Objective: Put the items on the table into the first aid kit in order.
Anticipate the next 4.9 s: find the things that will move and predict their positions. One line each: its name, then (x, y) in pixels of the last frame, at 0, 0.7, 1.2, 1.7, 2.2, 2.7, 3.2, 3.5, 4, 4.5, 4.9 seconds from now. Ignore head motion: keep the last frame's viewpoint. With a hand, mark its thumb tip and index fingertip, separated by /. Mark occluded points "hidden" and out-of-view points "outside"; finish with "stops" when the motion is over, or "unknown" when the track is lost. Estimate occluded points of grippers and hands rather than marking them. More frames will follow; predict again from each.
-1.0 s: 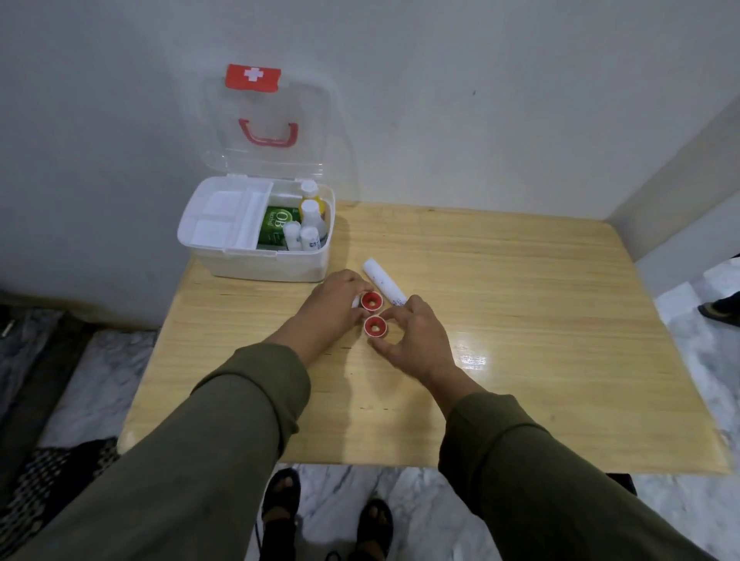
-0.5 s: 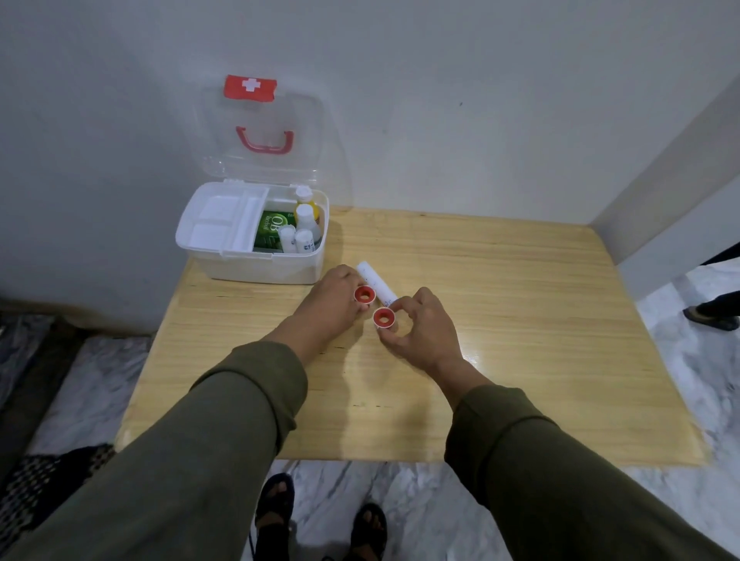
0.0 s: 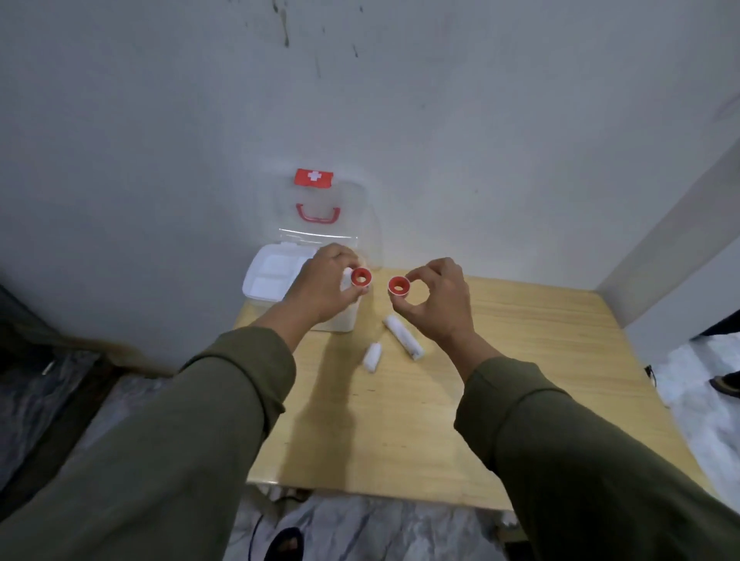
red and white tape roll: (361, 278) (263, 242) (268, 250) stops
red and white tape roll: (399, 286) (275, 250) (277, 260) stops
long white bandage roll: (404, 337) (404, 337) (404, 337) (404, 337) (404, 337) (404, 337) (404, 337) (394, 329) (415, 299) (397, 238) (332, 242)
short white bandage roll: (372, 356) (372, 356) (372, 356) (372, 356) (372, 356) (372, 356) (372, 356) (366, 351) (382, 324) (342, 255) (278, 249)
left hand: (367, 286)/(359, 262) (262, 247)/(267, 232) (266, 254)/(273, 238) (265, 256)/(274, 238) (260, 253)/(264, 237) (301, 266)/(303, 247) (374, 339)/(362, 324) (377, 349)/(357, 321) (395, 323)/(376, 289) (351, 252)/(329, 217) (280, 247)/(256, 218)
right hand: (392, 296)/(406, 283) (269, 251)/(285, 241) (271, 259)/(287, 252) (269, 261)/(286, 255) (271, 259)/(288, 249) (335, 272)/(344, 255) (396, 327)/(406, 311) (396, 338)/(410, 320) (417, 298)/(433, 267) (397, 238)/(432, 206) (327, 244)/(374, 225)

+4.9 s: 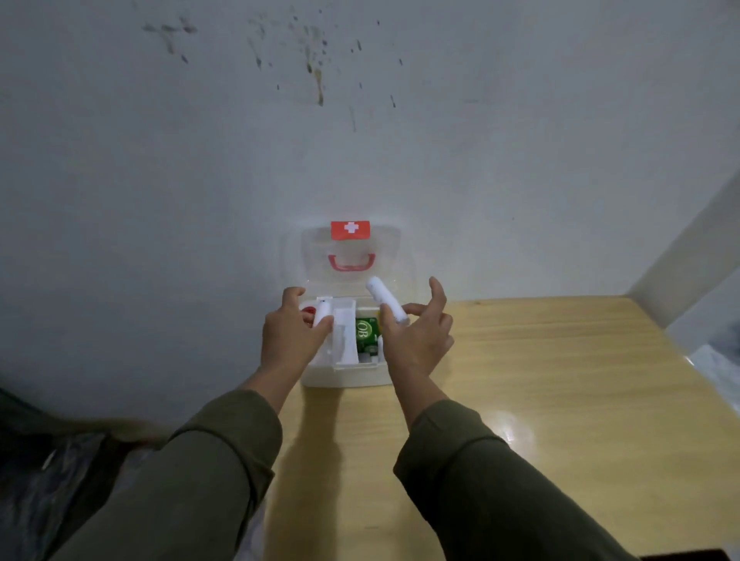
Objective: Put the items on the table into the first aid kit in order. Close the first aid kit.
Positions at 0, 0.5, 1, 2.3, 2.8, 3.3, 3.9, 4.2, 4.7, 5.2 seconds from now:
long white bandage roll: (386, 300) (340, 324) (335, 329) stops
short white bandage roll: (323, 311) (309, 335) (308, 337) (310, 351) (310, 351) (310, 351) hidden hidden hidden hidden
clear first aid kit lid with red handle and latch: (351, 258) (351, 258) (351, 258) (351, 258) (342, 260) (340, 291) (350, 330) (351, 329) (351, 308) (352, 307)
left hand: (332, 312)/(301, 285) (315, 333)/(292, 306) (312, 332)/(292, 306) (308, 233)/(298, 213) (293, 240)/(295, 227) (295, 292)/(293, 278) (325, 353)/(307, 326) (331, 359)/(313, 315) (332, 334)/(314, 295) (332, 331)/(316, 293)
right hand: (386, 304)/(432, 278) (339, 326)/(379, 299) (336, 329)/(374, 306) (352, 254)/(356, 206) (342, 246)/(349, 213) (343, 315)/(348, 277) (341, 387)/(350, 333) (353, 372)/(354, 322) (354, 346)/(351, 299) (351, 344)/(350, 297)

